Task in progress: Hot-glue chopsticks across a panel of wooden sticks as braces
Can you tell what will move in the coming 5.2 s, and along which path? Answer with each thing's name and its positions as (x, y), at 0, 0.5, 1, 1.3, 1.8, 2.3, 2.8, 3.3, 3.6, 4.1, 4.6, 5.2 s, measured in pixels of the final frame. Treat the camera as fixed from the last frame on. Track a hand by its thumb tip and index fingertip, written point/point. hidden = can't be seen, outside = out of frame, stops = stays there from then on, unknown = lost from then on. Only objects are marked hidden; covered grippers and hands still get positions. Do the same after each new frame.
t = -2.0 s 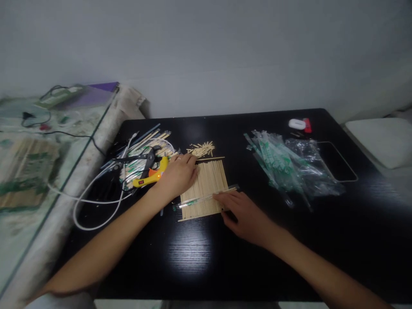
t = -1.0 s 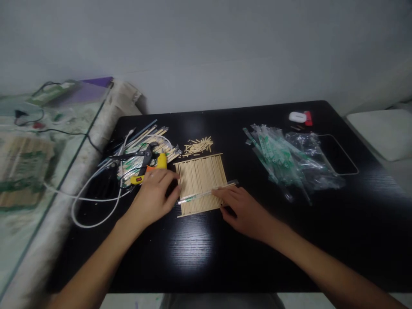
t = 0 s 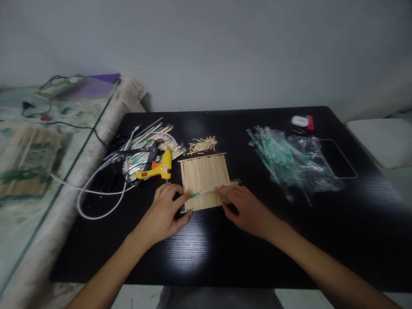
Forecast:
right hand: (226, 205)/(213, 191) (227, 205)/(212, 191) (226, 205)/(212, 191) (226, 205)/(213, 192) (224, 204)/(213, 193) (223, 204)/(211, 193) (224, 204)/(211, 194) (224, 204)/(211, 195) (223, 205)/(212, 200) stops

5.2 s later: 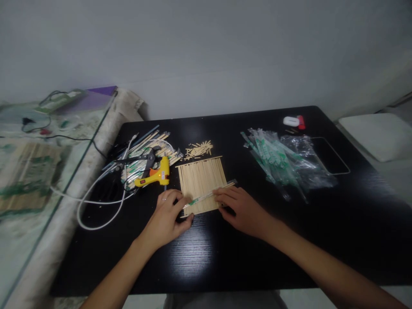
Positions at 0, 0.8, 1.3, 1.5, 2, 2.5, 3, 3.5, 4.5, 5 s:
left hand: (190, 213)/(191, 201) (193, 198)/(192, 188) (193, 179)/(190, 171) (198, 182)/(195, 170) (200, 184)/(199, 173) (200, 185)/(200, 173) (198, 184)/(200, 175) (198, 185)/(201, 176) (183, 183)/(185, 184) (183, 186)/(188, 185)
right hand: (222, 207)/(212, 202) (221, 206)/(213, 203) (216, 204)/(212, 185) (207, 205)/(204, 178) (202, 198)/(200, 174) stops

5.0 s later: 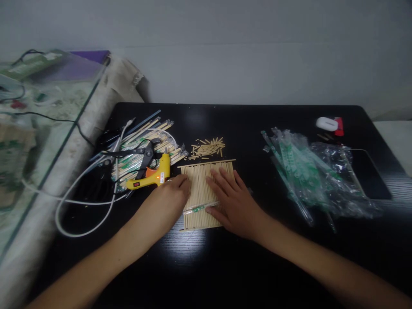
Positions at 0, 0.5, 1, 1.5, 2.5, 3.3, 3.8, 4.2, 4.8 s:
left hand: (185, 192)/(191, 189) (193, 192)/(192, 187) (194, 190)/(194, 180) (198, 192)/(198, 175) (184, 176)/(184, 161) (199, 192)/(197, 189) (201, 193)/(201, 189) stops
right hand: (207, 208)/(206, 180) (206, 208)/(205, 180) (211, 195)/(214, 167) (222, 180)/(222, 162) (220, 183)/(219, 164) stops

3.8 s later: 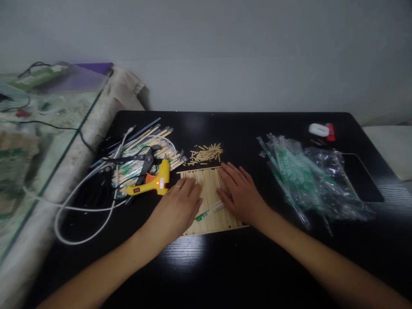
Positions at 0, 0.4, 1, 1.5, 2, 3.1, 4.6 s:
left hand: (200, 198)/(200, 194) (202, 199)/(202, 191) (201, 199)/(201, 193) (200, 198)/(201, 192) (200, 198)/(201, 192) (200, 198)/(202, 193) (198, 200)/(206, 185)

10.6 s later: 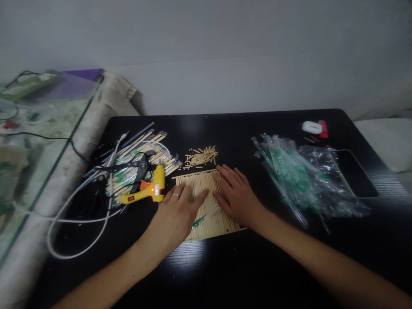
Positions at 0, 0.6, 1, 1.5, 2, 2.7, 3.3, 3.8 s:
left hand: (192, 206)/(208, 189) (192, 206)/(208, 189) (191, 206)/(208, 189) (190, 207)/(208, 189) (193, 208)/(201, 192) (189, 236)/(197, 220) (189, 227)/(194, 214) (194, 213)/(203, 198)
right hand: (216, 191)/(211, 174) (216, 191)/(210, 174) (216, 192)/(211, 175) (216, 191)/(211, 175) (221, 198)/(215, 181) (230, 227)/(225, 202) (203, 212)/(198, 192) (198, 189)/(195, 172)

